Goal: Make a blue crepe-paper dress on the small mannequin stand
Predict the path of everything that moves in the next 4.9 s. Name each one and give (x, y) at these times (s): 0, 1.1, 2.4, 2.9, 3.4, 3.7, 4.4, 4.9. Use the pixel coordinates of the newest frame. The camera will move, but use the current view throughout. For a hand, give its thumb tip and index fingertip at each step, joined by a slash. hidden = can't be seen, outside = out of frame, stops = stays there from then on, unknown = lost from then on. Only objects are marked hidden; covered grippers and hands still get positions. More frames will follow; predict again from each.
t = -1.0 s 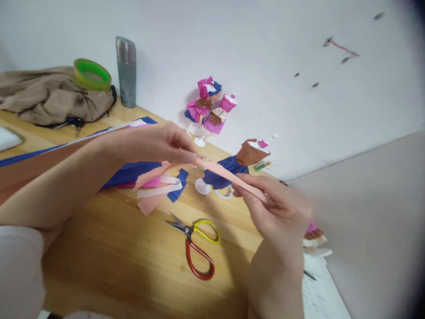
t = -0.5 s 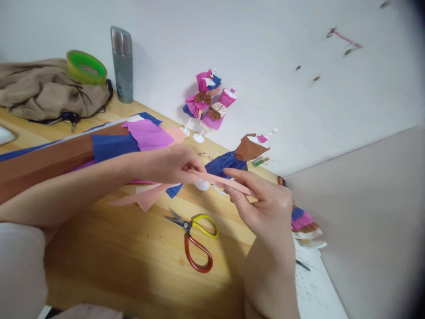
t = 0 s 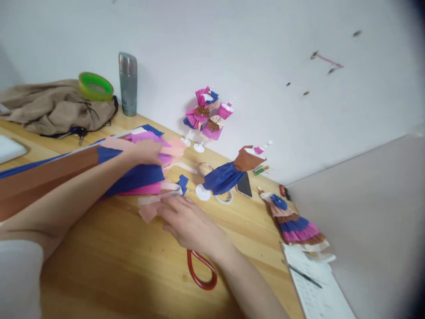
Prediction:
narrow peach crepe-paper strip: hidden (143, 110) (126, 139) stops
bright pink crepe-paper piece: (143, 189) (143, 189) (127, 186) (177, 158) (199, 140) (204, 128) (221, 181) (218, 190)
stack of blue, brown and purple crepe sheets: (113, 159) (105, 140) (132, 167) stops
peach crepe-paper scraps: (150, 206) (150, 206) (150, 206) (163, 194) (161, 212) (164, 186) (157, 198) (157, 198)
right hand: (164, 225)/(160, 215) (170, 225)/(167, 226) (171, 224)/(165, 223) (182, 201)/(180, 185) (181, 190)/(184, 199) (178, 200)/(178, 196) (214, 184)/(217, 185) (223, 180)/(225, 189)

